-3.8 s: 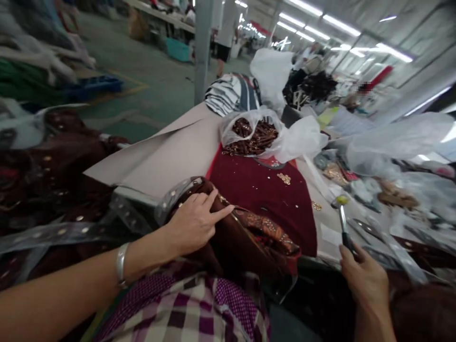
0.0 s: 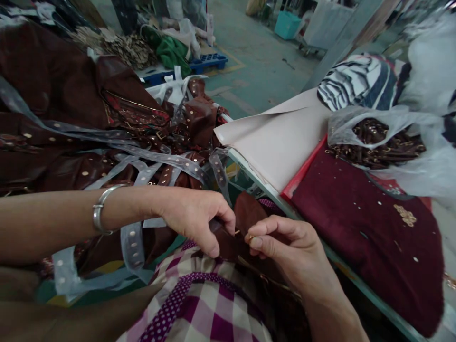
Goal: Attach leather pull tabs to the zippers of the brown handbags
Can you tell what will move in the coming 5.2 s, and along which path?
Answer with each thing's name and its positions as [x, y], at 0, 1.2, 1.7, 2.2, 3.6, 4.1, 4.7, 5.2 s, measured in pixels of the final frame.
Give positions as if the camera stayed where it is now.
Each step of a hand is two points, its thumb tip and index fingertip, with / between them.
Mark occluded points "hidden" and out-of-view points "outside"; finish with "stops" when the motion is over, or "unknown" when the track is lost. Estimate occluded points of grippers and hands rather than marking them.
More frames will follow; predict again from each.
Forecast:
brown leather handbag: [248, 249] outside outside outside hidden [369, 334] [368, 332] outside
small gold U-shaped ring: [249, 237] hidden [386, 319] outside hidden hidden hidden [351, 328]
small gold fastener: hidden hidden hidden hidden hidden hidden [405, 213] [378, 277]
right hand: [248, 240]/[248, 238] [277, 287]/[263, 274] outside outside [400, 215]/[401, 221] [395, 216]/[401, 219] [396, 213]/[399, 217] [383, 278]/[375, 275]

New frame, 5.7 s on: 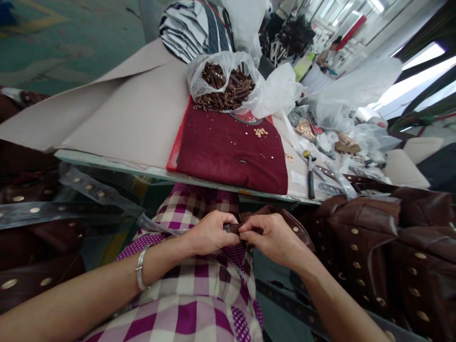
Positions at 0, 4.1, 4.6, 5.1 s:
left hand: [239, 240]/[236, 238] outside outside unknown

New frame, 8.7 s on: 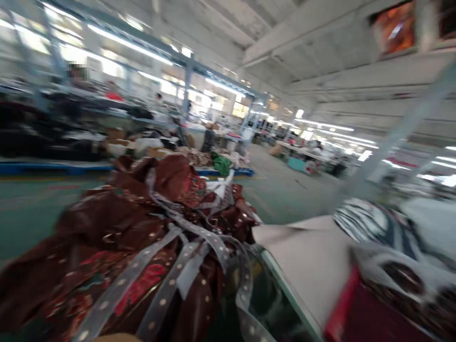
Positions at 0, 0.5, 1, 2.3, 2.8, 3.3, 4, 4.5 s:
brown leather pull tab: hidden hidden hidden hidden [375, 290] [396, 315] outside outside

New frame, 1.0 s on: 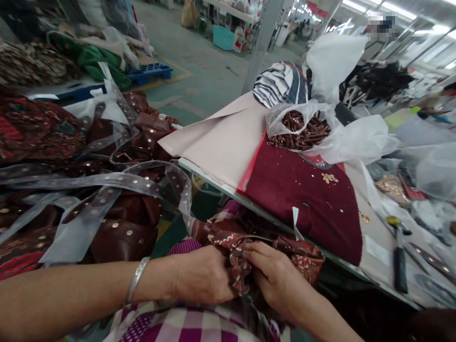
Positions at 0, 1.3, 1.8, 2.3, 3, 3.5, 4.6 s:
brown leather handbag: [256, 261] [246, 244] [250, 237] [253, 232] [249, 261] [243, 264] [251, 259]
brown leather pull tab: hidden hidden [271, 143] [279, 153] [240, 197] [248, 231] [251, 243]
left hand: [235, 285]/[233, 289] [211, 232]/[207, 233] unknown
right hand: [250, 264]/[234, 262] [242, 263]/[227, 256] [275, 146]/[276, 148] [280, 163]/[281, 166] [257, 205]/[256, 200] [238, 216]/[233, 213] [241, 242]/[237, 231]

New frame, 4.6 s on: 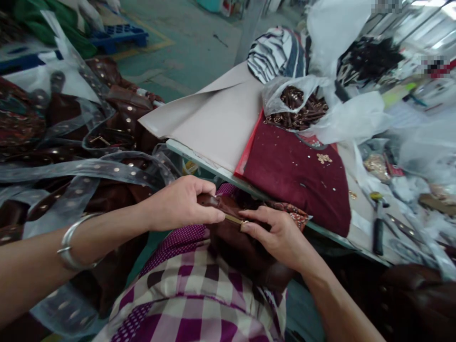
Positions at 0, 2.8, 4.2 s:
brown leather handbag: [253, 242] [259, 227] [267, 209]
yellow-tipped hammer with black handle: [378, 223] [316, 203] [417, 179]
left hand: [221, 216]/[202, 213] [258, 197]/[271, 187] [234, 171]/[227, 172]
right hand: [241, 226]/[236, 216] [323, 234]/[327, 213] unknown

